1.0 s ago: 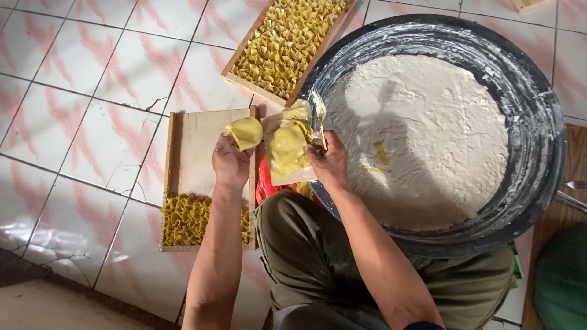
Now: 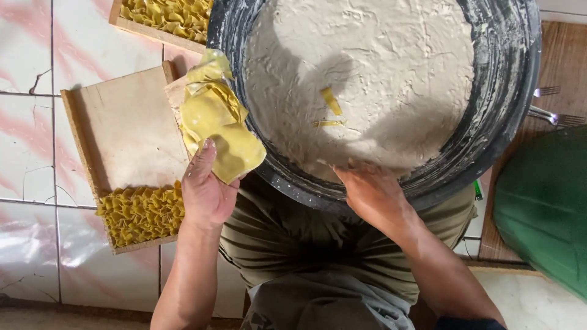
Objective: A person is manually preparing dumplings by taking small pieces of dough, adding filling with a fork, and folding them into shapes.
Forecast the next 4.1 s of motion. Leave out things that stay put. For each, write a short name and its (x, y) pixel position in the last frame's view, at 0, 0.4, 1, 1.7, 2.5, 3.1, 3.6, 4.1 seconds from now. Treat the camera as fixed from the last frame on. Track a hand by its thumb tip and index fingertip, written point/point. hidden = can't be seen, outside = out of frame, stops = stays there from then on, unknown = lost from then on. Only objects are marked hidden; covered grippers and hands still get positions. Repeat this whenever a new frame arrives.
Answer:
metal fork: (330, 165) (329, 172) (318, 143) (332, 166) (310, 148) (346, 147) (396, 158) (377, 188)
yellow dumpling wrapper: (237, 153) (236, 152) (290, 139) (274, 126) (286, 136) (298, 163) (312, 179) (313, 195)
left hand: (207, 146)/(220, 136) (208, 144)/(220, 135) (264, 126)/(282, 121) (253, 111)/(261, 103) (254, 127)/(271, 121) (272, 145)/(291, 146) (298, 210)/(290, 178) (296, 207)/(299, 197)
right hand: (352, 187)/(332, 165) (343, 186)/(332, 177) (333, 183)/(333, 159) (353, 175)/(341, 167) (329, 184)/(328, 164) (329, 167)/(335, 146) (340, 178)/(344, 155) (328, 199)/(329, 191)

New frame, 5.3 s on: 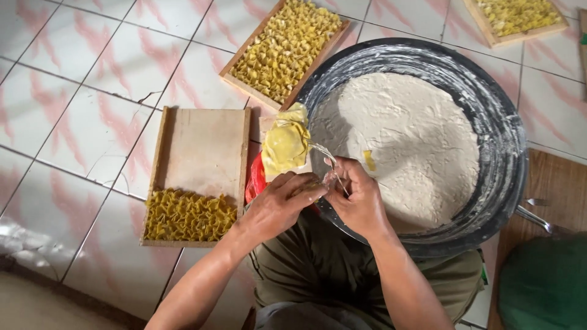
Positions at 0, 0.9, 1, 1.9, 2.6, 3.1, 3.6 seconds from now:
metal fork: (331, 163) (298, 149) (297, 148) (296, 145) (327, 140) (313, 139) (334, 138)
yellow dumpling wrapper: hidden (206, 172) (195, 179) hidden hidden hidden hidden
yellow dumpling wrapper: hidden hidden hidden hidden (290, 130) (266, 132) (248, 138)
left hand: (307, 192)/(331, 187) (208, 175)/(210, 175) (198, 182)/(198, 182) (227, 207)/(228, 208) (293, 149)/(292, 145) (255, 126)/(255, 126) (238, 129)/(244, 125)
right hand: (320, 187)/(331, 164) (301, 173)/(306, 155) (299, 172)/(305, 155) (297, 171)/(302, 155) (317, 159)/(320, 150) (312, 153)/(309, 144) (346, 168)/(340, 158)

